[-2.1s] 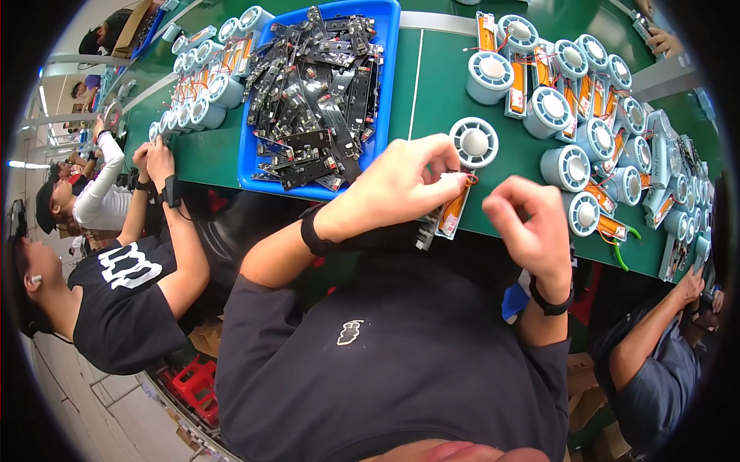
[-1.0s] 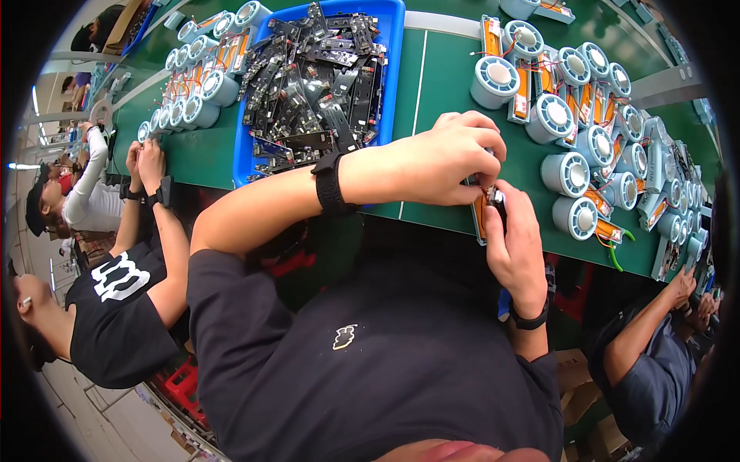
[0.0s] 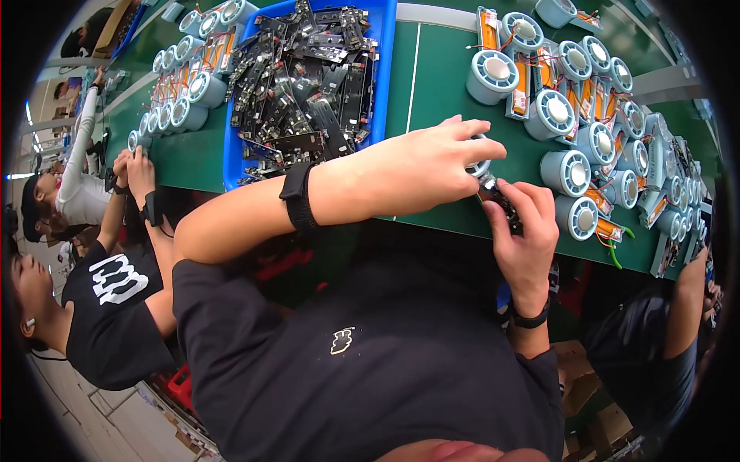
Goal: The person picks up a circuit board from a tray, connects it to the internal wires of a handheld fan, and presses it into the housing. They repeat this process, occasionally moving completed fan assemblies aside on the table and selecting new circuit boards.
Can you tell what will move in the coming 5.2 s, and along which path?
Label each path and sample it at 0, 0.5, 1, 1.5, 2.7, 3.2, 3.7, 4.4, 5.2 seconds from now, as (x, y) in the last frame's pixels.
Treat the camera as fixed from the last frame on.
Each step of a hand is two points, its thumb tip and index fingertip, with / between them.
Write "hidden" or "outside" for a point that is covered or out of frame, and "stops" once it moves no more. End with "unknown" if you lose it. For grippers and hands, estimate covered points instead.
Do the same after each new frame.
light blue handheld fan: (481, 171) (487, 168) outside outside outside hidden hidden hidden hidden
black circuit board: (499, 201) (499, 214) outside outside outside hidden hidden hidden hidden
light blue handheld fan: hidden hidden hidden (656, 154) (432, 131) (438, 129) (471, 147) stops
black circuit board: hidden hidden hidden hidden hidden hidden (333, 86) (444, 170) (438, 196)
left hand: (455, 196)/(460, 184) (458, 188)/(460, 179) outside outside (414, 132)/(439, 124) (322, 129)/(329, 95) (343, 117)/(344, 55) (447, 177)/(429, 165) (444, 188)/(461, 176)
right hand: (496, 204)/(504, 183) (499, 224)/(501, 193) (494, 218)/(490, 199) (661, 162)/(661, 167) (455, 206)/(427, 234) (436, 217)/(468, 211) (457, 213)/(487, 227) (498, 153)/(502, 143) (493, 201)/(492, 185)

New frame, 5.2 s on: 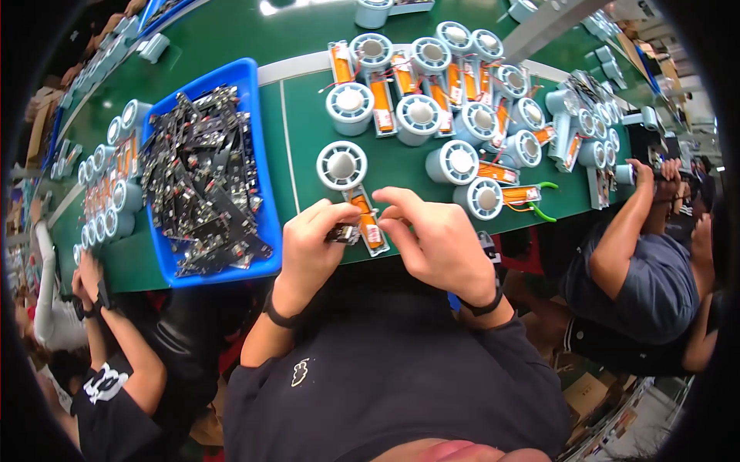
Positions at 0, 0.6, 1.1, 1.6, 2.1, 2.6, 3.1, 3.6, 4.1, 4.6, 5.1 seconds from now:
black circuit board: (342, 233) (333, 235) (365, 233) (365, 229) (362, 242) (370, 243) (374, 242) (374, 241) (362, 241) (365, 245) (315, 224)
light blue handheld fan: (575, 139) (576, 140) (598, 136) (297, 49) (304, 82) stops
light blue handheld fan: (561, 118) (561, 118) (561, 118) (561, 118) (573, 117) (581, 116) (480, 63) (288, 100) stops
left hand: (347, 223)/(355, 208) (346, 224)/(341, 202) (360, 227)/(363, 191) (364, 234)/(377, 204) (352, 241)/(369, 226) (360, 240)/(376, 229) (365, 238)/(377, 224) (366, 239)/(379, 225) (353, 239)/(371, 226) (357, 240)/(371, 221) (335, 219)/(324, 200)
right hand: (388, 221)/(382, 207) (566, 151)/(568, 159) (584, 139)/(591, 149) (300, 71)/(316, 58) (480, 17)/(495, 34) (585, 118)/(572, 125) (504, 96)/(493, 66) (233, 58)/(249, 57) (255, 45)/(282, 41) (544, 115)/(545, 115) (360, 228)/(344, 206)

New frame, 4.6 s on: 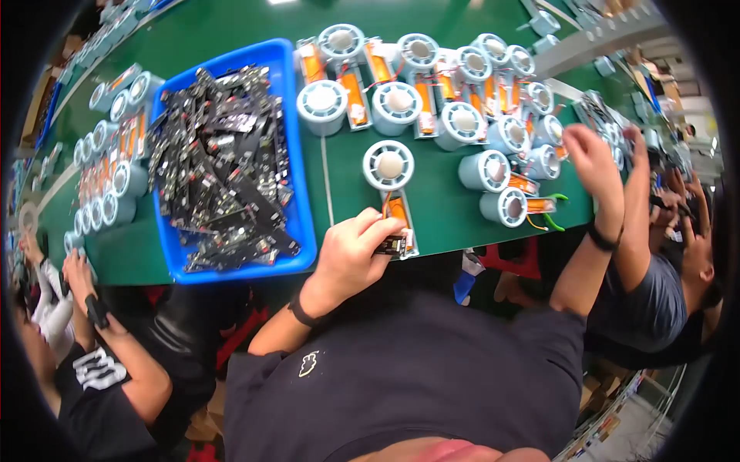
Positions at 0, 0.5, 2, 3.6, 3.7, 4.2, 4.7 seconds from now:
black circuit board: (393, 245) (347, 221) (376, 230) (352, 213) (352, 215) (368, 229) (372, 231)
left hand: (384, 239)/(403, 222) (367, 217)/(359, 197) (374, 237)/(382, 210) (363, 217)/(365, 193) (365, 218)/(366, 194) (373, 241)/(378, 213) (376, 242)/(379, 215)
right hand: (567, 136)/(567, 135) (392, 228)/(382, 205) (390, 225)/(389, 222) (411, 238)/(400, 226) (411, 231)/(402, 218) (393, 216)/(388, 207) (391, 220)/(385, 216)

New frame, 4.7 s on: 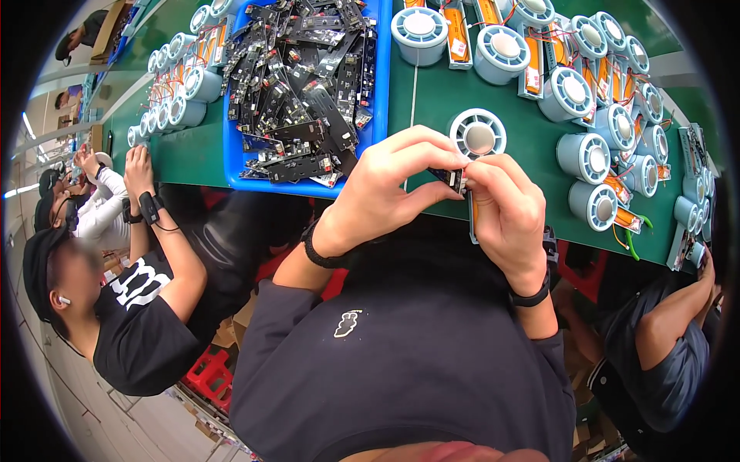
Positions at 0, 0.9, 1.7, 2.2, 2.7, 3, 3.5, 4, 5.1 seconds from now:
black circuit board: (449, 179) (425, 158) (441, 196) (458, 186) (452, 189) (443, 183) (448, 178) (453, 178) (459, 174)
left hand: (450, 193)/(460, 163) (446, 161)/(440, 131) (450, 211)/(463, 182) (464, 206)/(470, 168) (456, 208)/(460, 175) (450, 199)/(448, 169) (455, 197)/(452, 168) (455, 187)/(460, 164) (452, 190)/(458, 155)
right hand: (472, 174)/(466, 167) (469, 189)/(467, 173) (491, 186)/(487, 175) (474, 181)/(478, 175) (471, 184)/(473, 175) (466, 181)/(469, 173) (466, 179)/(470, 172) (473, 177)/(479, 175) (477, 176)/(483, 163)

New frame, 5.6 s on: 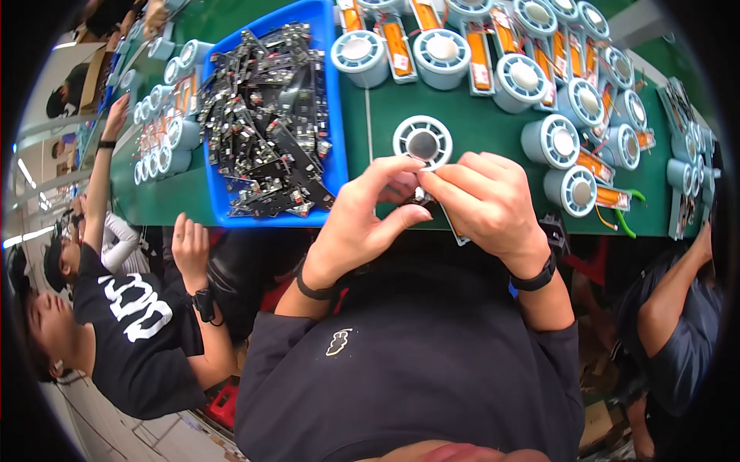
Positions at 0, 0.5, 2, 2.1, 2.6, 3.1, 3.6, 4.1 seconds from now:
light blue handheld fan: (428, 162) (428, 162) (459, 190) (465, 198) (452, 179) (459, 173) (457, 179) (443, 170)
black circuit board: (420, 195) (416, 194) (493, 178) (495, 176) (479, 183) (479, 186) (479, 186) (479, 203)
left hand: (422, 211)/(417, 163) (427, 204)/(425, 166) (462, 185)/(462, 180) (468, 187)/(462, 181) (456, 179)/(456, 171) (444, 189)/(455, 176) (427, 189)/(443, 181) (411, 179)/(419, 170)
right hand: (441, 194)/(428, 176) (443, 191)/(434, 180) (505, 183)/(509, 174) (504, 179)/(505, 164) (489, 189)/(481, 163) (482, 204)/(475, 167) (463, 201)/(466, 169) (451, 196)/(459, 177)

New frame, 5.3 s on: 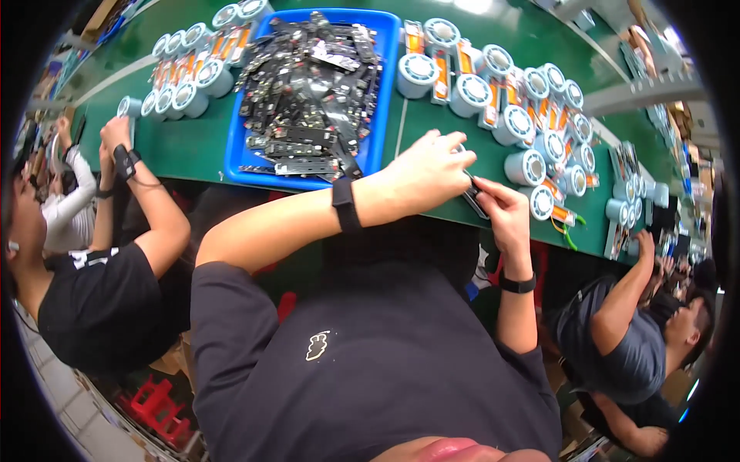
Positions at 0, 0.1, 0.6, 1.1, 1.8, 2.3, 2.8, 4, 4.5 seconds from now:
light blue handheld fan: (462, 171) (459, 171) (469, 7) (482, 11) stops
black circuit board: (475, 199) (472, 198) (491, 13) (504, 18) stops
light blue handheld fan: (549, 208) (549, 208) (549, 208) (549, 208) (541, 207) (468, 182) (472, 165) stops
black circuit board: hidden hidden hidden hidden hidden (331, 136) (362, 136) (452, 178) (449, 189)
left hand: (449, 182)/(450, 179) (443, 182)/(444, 180) (452, 12)/(451, 9) (447, 25)/(441, 12) (378, 84)/(374, 56) (335, 141)/(324, 100) (387, 137)/(385, 124) (453, 181)/(458, 171) (443, 187)/(451, 184)
right hand: (477, 194)/(472, 178) (476, 194)/(471, 182) (486, 198)/(475, 194) (481, 202)/(472, 199) (533, 226)/(544, 202) (465, 197)/(479, 183) (488, 194)/(491, 185) (459, 181)/(464, 172) (453, 184)/(463, 183)

